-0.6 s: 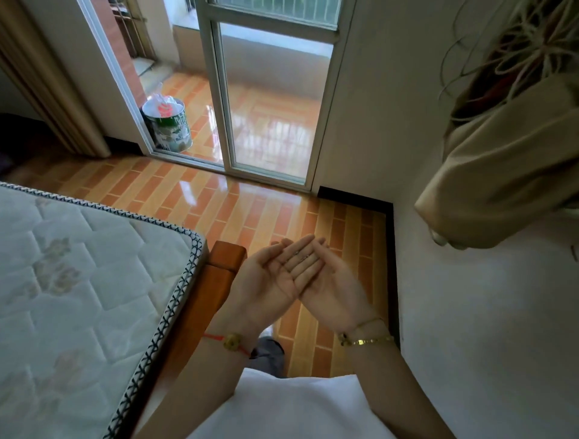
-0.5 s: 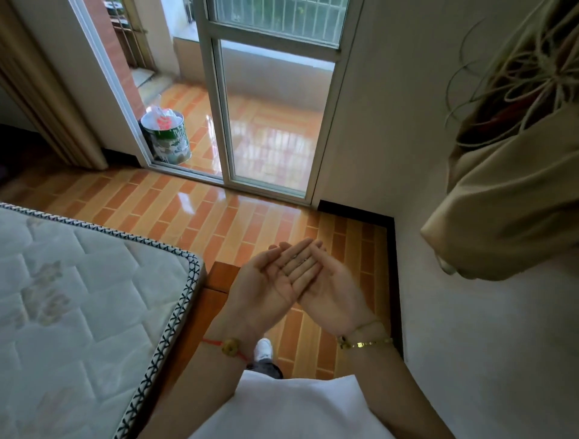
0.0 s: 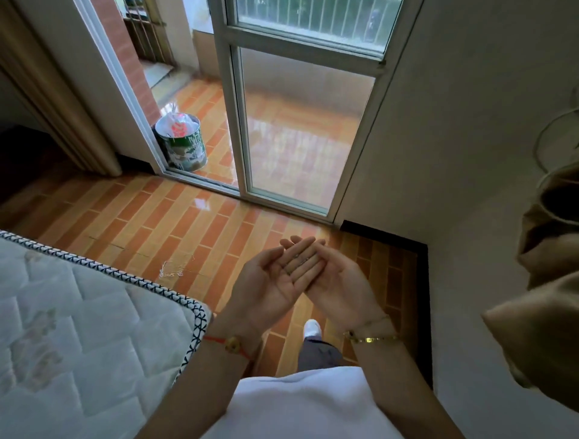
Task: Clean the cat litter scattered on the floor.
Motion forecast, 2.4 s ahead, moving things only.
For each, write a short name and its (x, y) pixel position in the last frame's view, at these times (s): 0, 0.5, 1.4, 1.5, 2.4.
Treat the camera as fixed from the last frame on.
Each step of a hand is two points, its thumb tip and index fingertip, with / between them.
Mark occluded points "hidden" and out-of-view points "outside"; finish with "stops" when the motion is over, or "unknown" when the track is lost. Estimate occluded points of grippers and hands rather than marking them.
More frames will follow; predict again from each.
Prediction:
small bunch of cat litter pellets: (298, 262) (278, 148) (162, 72) (149, 65) (125, 28)
left hand: (290, 252)/(319, 246) (268, 144)/(286, 135) (151, 69)/(166, 63) (141, 60)/(156, 56) (118, 23)/(129, 21)
right hand: (313, 246)/(290, 243) (281, 134)/(263, 143) (161, 58)/(150, 68) (150, 51)/(138, 59) (125, 20)/(119, 29)

